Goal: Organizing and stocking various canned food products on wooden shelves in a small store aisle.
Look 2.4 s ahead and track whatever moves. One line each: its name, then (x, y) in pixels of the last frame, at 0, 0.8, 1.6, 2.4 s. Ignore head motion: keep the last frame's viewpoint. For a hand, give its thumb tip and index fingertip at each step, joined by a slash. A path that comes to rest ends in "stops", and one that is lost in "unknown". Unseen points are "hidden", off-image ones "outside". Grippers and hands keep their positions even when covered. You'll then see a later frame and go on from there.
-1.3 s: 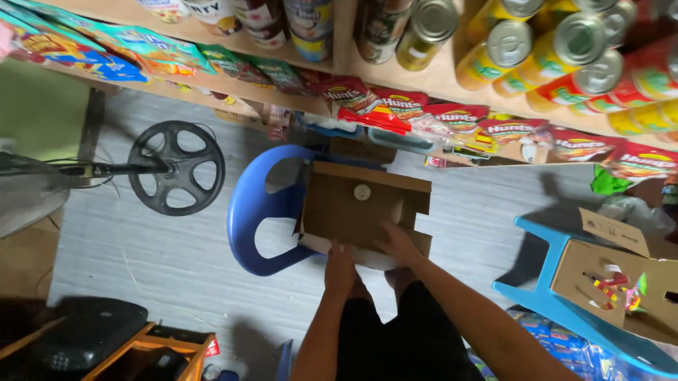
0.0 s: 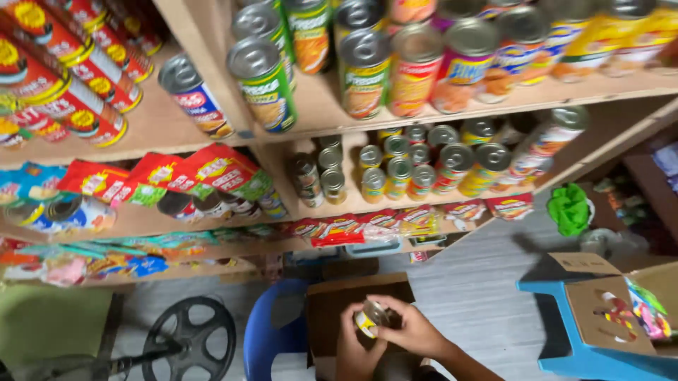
small yellow-label can: (371, 319) (485, 286) (486, 150) (495, 153)
left hand: (385, 332)/(361, 304) (508, 316)/(485, 279) (480, 163)/(516, 133) (496, 167)/(520, 130)
right hand: (377, 331)/(368, 302) (504, 295)/(494, 266) (550, 292)/(540, 271) (536, 290)/(526, 271)

